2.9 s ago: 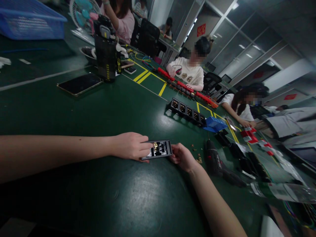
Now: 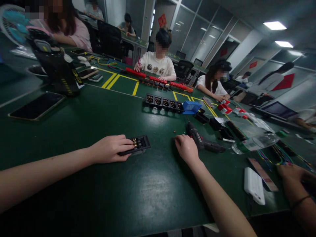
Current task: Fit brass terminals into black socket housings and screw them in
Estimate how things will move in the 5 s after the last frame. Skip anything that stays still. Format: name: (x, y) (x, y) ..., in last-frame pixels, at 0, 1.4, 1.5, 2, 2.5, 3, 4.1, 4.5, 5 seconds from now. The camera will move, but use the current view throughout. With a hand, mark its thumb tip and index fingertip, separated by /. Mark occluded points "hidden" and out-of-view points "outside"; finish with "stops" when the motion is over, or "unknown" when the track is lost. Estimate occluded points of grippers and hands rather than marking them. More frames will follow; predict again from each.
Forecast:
small metal screw: hidden (160, 144) (159, 143) (157, 142) (145, 141) hidden hidden hidden (133, 145)
left hand: (129, 153)/(136, 148) (129, 154)/(135, 148) (130, 153)/(135, 148) (130, 153)/(134, 148) (130, 154)/(132, 149) (130, 155)/(130, 150) stops
right hand: (176, 140)/(175, 140) (163, 143)/(161, 143) (162, 143)/(161, 143) (159, 143)/(159, 143) (148, 142)/(147, 142) (136, 144)/(139, 146) (135, 144)/(139, 146) (134, 147)/(140, 148) (138, 150)/(137, 148)

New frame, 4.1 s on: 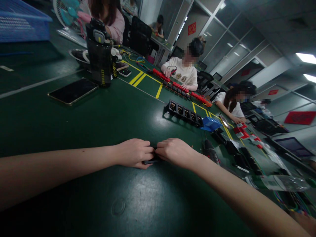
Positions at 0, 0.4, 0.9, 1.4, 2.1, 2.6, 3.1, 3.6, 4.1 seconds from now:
right hand: (158, 154)/(161, 157) (159, 158)/(163, 160) (162, 162)/(159, 159) stops

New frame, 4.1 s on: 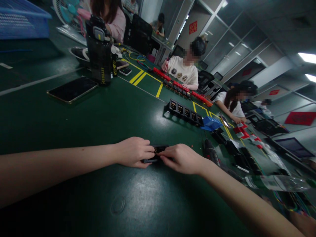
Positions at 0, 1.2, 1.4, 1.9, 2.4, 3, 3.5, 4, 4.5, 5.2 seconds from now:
black and red cordless drill: (212, 155) (212, 155) (212, 155) (221, 166) hidden hidden hidden hidden hidden hidden
right hand: (163, 159)/(160, 162) (206, 156)/(202, 154) (223, 167)/(217, 155) (213, 169)/(215, 160) (228, 193)/(221, 182) (228, 236)/(214, 230) (220, 231)/(211, 228) (220, 232)/(210, 229) (219, 234)/(210, 231) outside/(210, 235)

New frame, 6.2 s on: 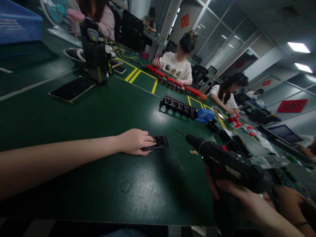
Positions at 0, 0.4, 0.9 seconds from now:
black and red cordless drill: (229, 168) (208, 155) (210, 152)
right hand: (214, 177)/(206, 173) (210, 160)/(209, 153) (215, 153)/(213, 146)

